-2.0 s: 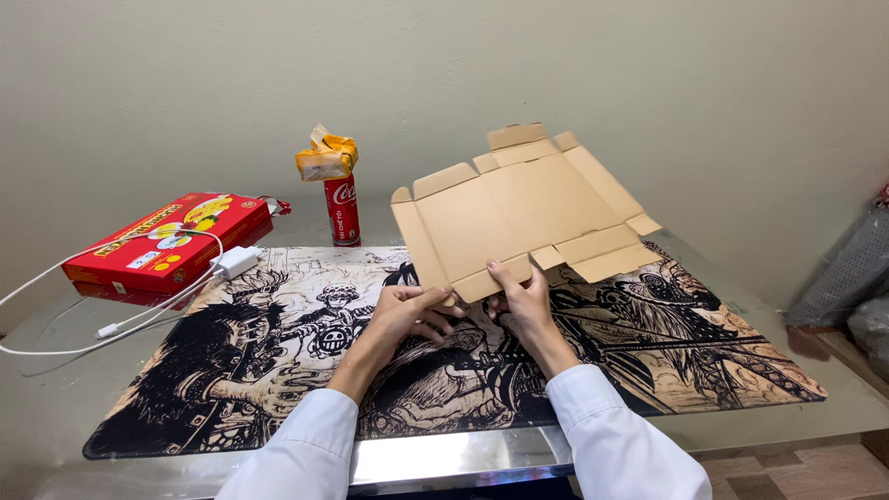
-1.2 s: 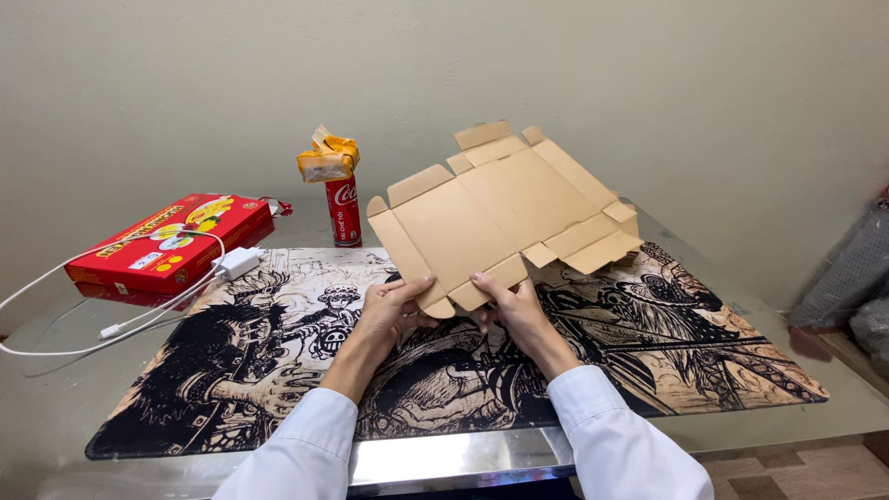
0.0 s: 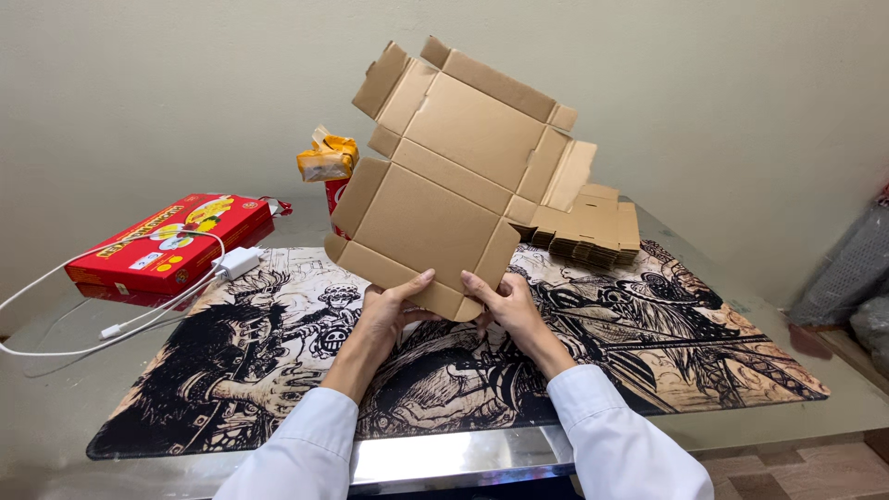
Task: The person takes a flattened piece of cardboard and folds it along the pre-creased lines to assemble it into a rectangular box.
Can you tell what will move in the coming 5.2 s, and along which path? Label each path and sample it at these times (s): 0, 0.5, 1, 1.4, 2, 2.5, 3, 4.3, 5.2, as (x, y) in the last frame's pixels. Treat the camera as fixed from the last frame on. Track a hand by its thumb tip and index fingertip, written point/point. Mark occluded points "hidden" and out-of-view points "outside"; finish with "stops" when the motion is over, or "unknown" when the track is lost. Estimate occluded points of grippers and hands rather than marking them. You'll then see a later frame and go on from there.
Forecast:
flat brown cardboard box blank: (451, 181) (428, 181) (411, 171) (407, 171) (431, 164) (450, 167) (446, 163) (457, 189) (448, 191)
left hand: (435, 277)/(423, 276) (447, 284)/(438, 285) (436, 278)/(429, 276) (438, 277)/(430, 277) (422, 266)/(413, 267) (422, 268)/(413, 272) (421, 269)/(412, 280) (434, 276)/(446, 283) (431, 278)/(424, 276)
right hand: (460, 279)/(460, 293) (481, 263)/(477, 286) (548, 250)/(524, 269) (498, 260)/(492, 244) (472, 271)/(472, 287) (480, 266)/(485, 276) (485, 263)/(503, 256) (519, 251)/(524, 260) (469, 277)/(478, 272)

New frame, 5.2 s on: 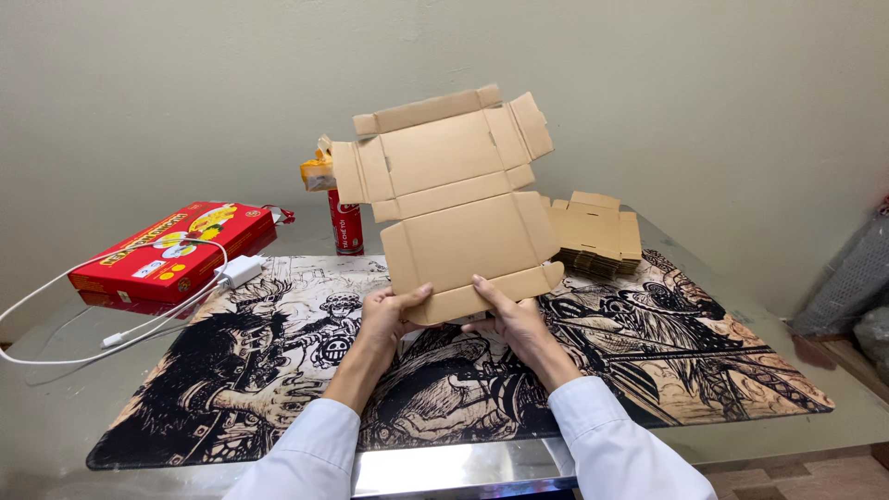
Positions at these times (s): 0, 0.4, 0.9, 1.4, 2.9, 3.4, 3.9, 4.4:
flat brown cardboard box blank: (450, 201) (435, 225) (426, 233) (464, 235) (480, 241) stops
yellow tissue pack: (318, 169) (318, 169) (318, 169) (318, 169) (283, 228) (277, 200) (327, 157) (334, 153)
left hand: (433, 287)/(425, 286) (441, 296)/(436, 300) (432, 283)/(431, 295) (440, 289)/(450, 289) (327, 266)/(311, 264) (321, 209)/(304, 222) (367, 193)/(350, 155) (387, 192)/(363, 191)
right hand: (471, 286)/(479, 282) (490, 272)/(496, 275) (472, 291)/(472, 296) (499, 280)/(499, 276) (502, 281)/(498, 283) (498, 283)/(493, 292) stops

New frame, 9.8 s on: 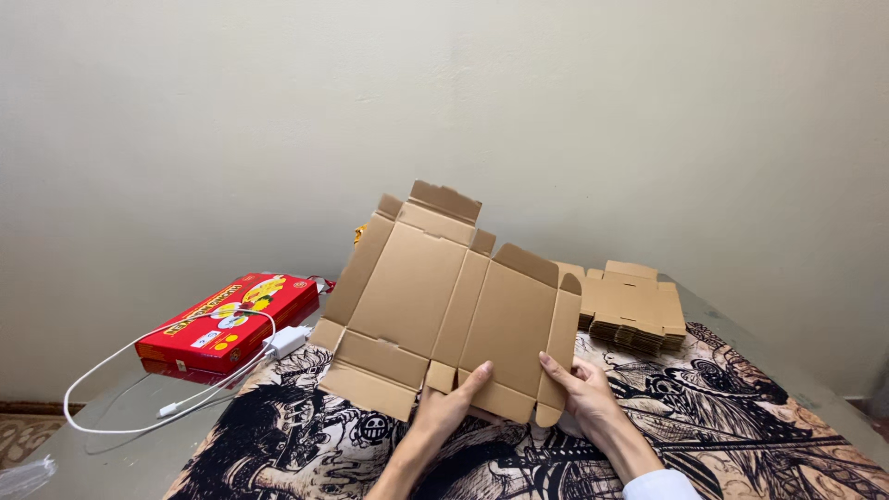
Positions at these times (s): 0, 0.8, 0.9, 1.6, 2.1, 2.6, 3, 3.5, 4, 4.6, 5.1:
flat brown cardboard box blank: (453, 308) (455, 300) (462, 297) (519, 311) (518, 311) (522, 306) (528, 314) (532, 307) (537, 308) stops
left hand: (491, 372)/(479, 357) (467, 381)/(473, 357) (500, 387)/(477, 349) (443, 349)/(449, 346) (439, 350)/(443, 348) (470, 375)/(458, 358) (477, 377)/(470, 367) (480, 378)/(474, 367) (484, 379)/(481, 379) (482, 376)/(479, 375) (480, 373)/(478, 381)
right hand: (541, 362)/(539, 355) (562, 353)/(562, 345) (567, 349)/(567, 341) (641, 343)/(638, 347) (617, 342)/(630, 352) (609, 342)/(622, 349) (607, 343)/(621, 346) (590, 345)/(609, 339) (579, 348)/(588, 343) (558, 358)/(571, 346) (540, 367)/(548, 364)

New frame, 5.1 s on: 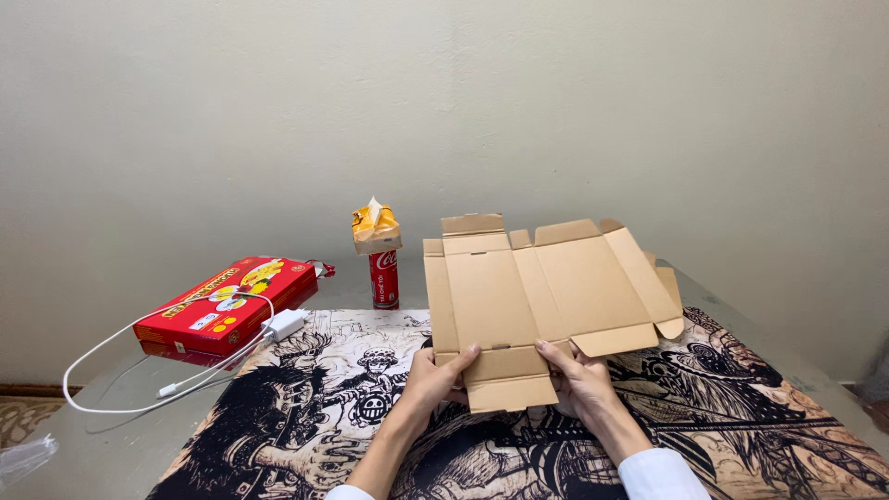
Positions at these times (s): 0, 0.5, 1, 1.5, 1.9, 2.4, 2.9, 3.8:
flat brown cardboard box blank: (538, 296) (546, 302) (548, 297) (526, 301) (522, 304) (510, 280) (481, 265) (496, 255)
left hand: (479, 354)/(478, 362) (473, 348)/(485, 365) (497, 379)/(488, 366) (464, 345)/(457, 347) (482, 356)/(457, 346) (489, 359)/(468, 343) (478, 352)/(468, 338) (471, 349)/(460, 345)
right hand: (539, 349)/(547, 346) (546, 347)/(553, 342) (537, 358)/(544, 339) (533, 368)/(535, 348) (533, 356)/(541, 351) (565, 334)/(559, 335) (534, 361)/(547, 348) (550, 346)/(553, 339)

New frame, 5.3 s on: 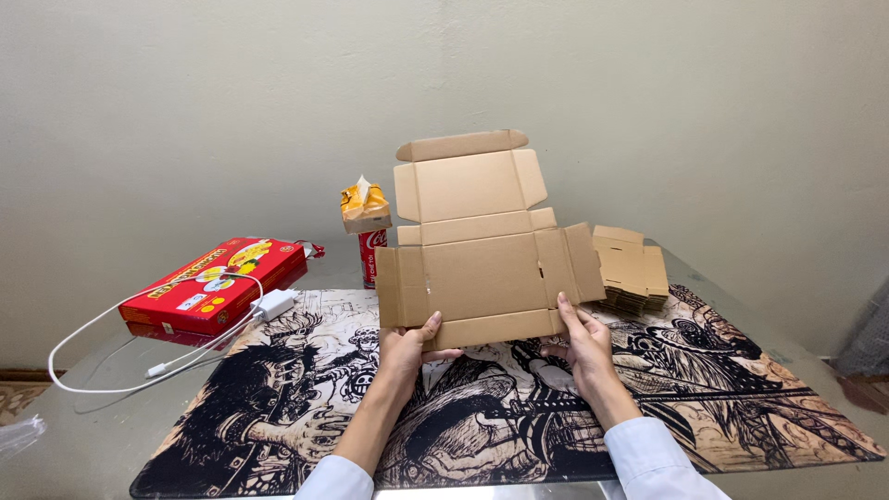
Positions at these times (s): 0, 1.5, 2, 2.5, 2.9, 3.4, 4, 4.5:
flat brown cardboard box blank: (479, 240) (482, 240) (482, 240) (483, 239) (482, 239) (499, 253) (492, 243) (498, 244)
left hand: (443, 314)/(425, 313) (446, 315)/(428, 311) (445, 314)/(427, 312) (444, 313)/(428, 311) (444, 314)/(429, 312) (450, 316)/(440, 318) (343, 318)/(324, 287) unknown
right hand: (561, 299)/(552, 315) (581, 293)/(561, 299) (580, 295)/(561, 300) (582, 294)/(561, 296) (579, 295)/(559, 297) (567, 299)/(554, 298) (567, 305)/(554, 300) (572, 300)/(555, 301)

